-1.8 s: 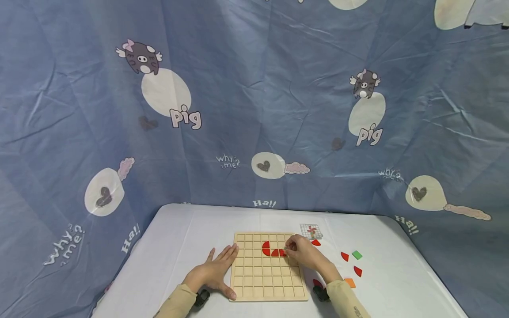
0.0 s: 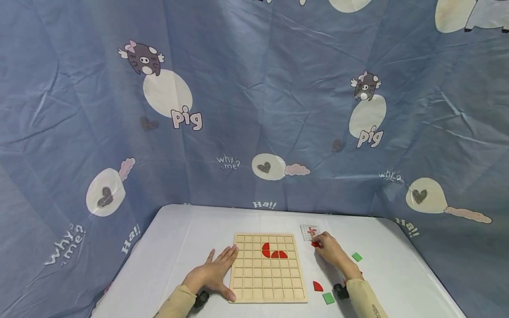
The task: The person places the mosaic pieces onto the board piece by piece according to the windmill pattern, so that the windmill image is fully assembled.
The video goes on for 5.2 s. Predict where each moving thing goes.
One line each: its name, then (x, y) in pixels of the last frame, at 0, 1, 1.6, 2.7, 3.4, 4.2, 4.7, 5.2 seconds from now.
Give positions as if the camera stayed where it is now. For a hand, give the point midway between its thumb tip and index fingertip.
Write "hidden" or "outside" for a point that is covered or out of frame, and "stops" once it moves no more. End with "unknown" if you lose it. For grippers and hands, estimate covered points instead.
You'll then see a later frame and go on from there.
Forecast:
red quarter-circle mosaic piece: (316, 244) (318, 246) (318, 247) (289, 252) (262, 261) (257, 261) stops
right hand: (309, 245) (311, 249) (313, 250) (284, 255) (257, 263) (252, 263) stops

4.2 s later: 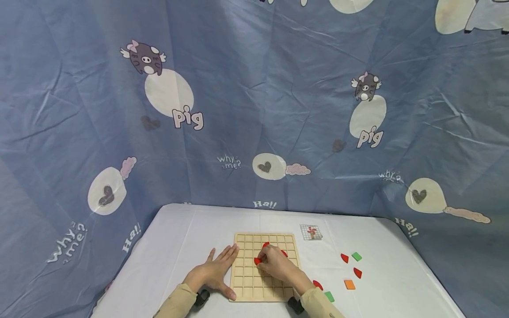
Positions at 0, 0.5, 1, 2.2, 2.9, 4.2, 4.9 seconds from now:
right hand: (253, 263) (252, 262) (252, 262) (272, 255) (329, 254) (339, 258) (338, 251)

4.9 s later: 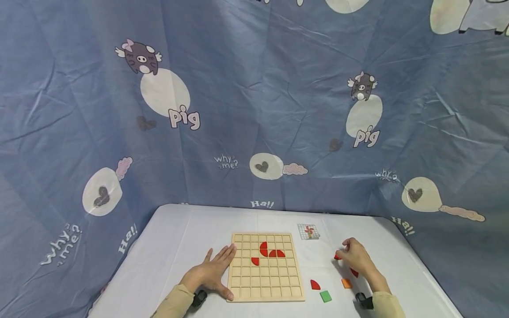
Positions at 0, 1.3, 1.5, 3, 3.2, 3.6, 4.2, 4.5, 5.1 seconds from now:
red quarter-circle mosaic piece: (338, 256) (335, 254) (335, 253) (273, 258) (268, 259) (263, 261) stops
right hand: (335, 250) (329, 256) (328, 256) (266, 260) (261, 261) (257, 263) (257, 262) (257, 262) (260, 260)

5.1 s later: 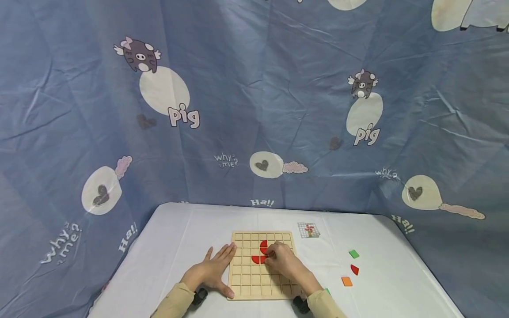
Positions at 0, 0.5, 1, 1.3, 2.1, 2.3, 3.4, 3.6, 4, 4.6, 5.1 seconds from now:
red quarter-circle mosaic piece: (315, 283) (315, 283) (315, 283) (315, 283) (316, 276) (316, 272) (317, 256) (313, 253) (296, 251) (276, 258) (272, 262)
right hand: (261, 258) (289, 256) (310, 268) (309, 278) (309, 279) (311, 273) (310, 257) (306, 255) (289, 252) (271, 258) (266, 263)

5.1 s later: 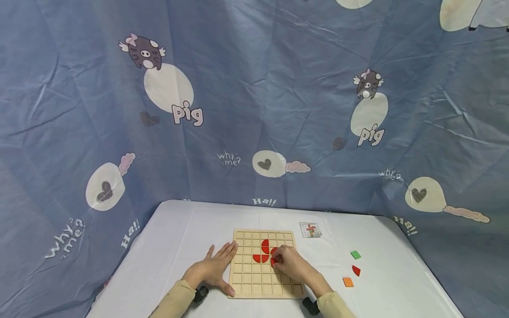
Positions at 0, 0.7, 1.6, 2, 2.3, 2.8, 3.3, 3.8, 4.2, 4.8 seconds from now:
right hand: (268, 262) (268, 259) (268, 258) (289, 252) (309, 254) (338, 262) (358, 268) (353, 272) (352, 271) (351, 269)

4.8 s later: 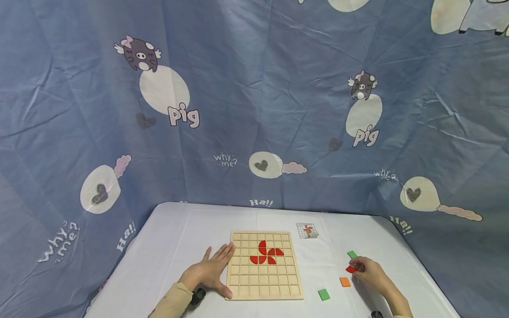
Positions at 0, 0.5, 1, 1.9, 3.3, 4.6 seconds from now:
red quarter-circle mosaic piece: (351, 269) (349, 268) (349, 268) (350, 264) (343, 261) (282, 263)
right hand: (347, 268) (346, 269) (347, 270) (344, 267) (337, 264) (276, 264)

